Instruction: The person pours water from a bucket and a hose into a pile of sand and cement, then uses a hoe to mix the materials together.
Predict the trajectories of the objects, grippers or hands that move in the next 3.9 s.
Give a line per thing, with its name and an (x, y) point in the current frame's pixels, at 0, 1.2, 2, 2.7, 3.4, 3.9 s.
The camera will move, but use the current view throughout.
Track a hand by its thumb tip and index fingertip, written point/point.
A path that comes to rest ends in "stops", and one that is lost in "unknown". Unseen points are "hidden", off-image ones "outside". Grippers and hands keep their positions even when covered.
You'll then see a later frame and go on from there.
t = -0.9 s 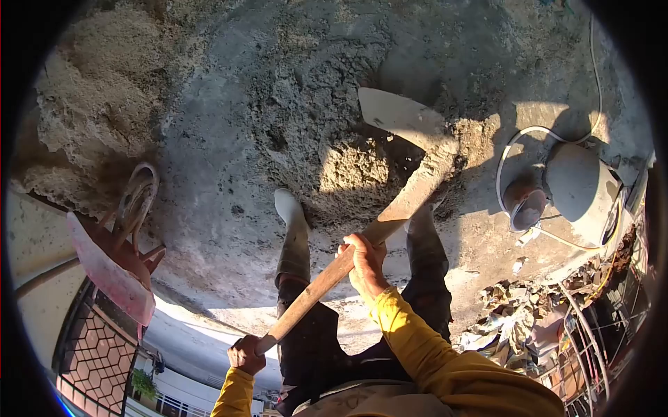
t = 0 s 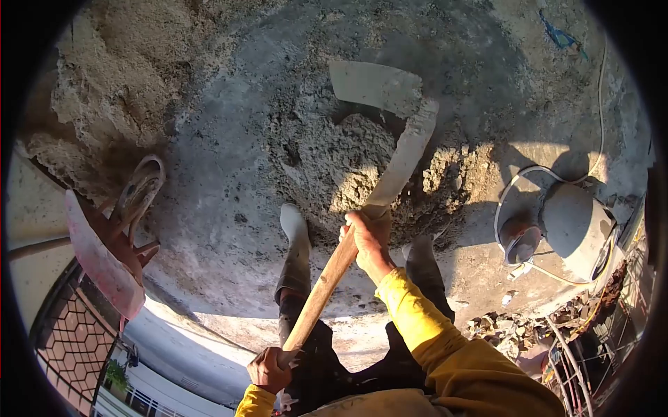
wooden-handled hoe: (374, 206) (436, 138) (397, 124) (352, 123) (452, 197) (396, 257)
left hand: (285, 360)/(280, 352) (396, 236)/(390, 220) (371, 252)/(362, 239) (352, 247)/(341, 234) (386, 273)/(387, 255) (271, 389)/(271, 383)
right hand: (348, 210)/(358, 211) (434, 102)/(436, 104) (386, 107)/(389, 111) (341, 100)/(345, 103) (457, 165)/(458, 170) (352, 291)/(359, 288)

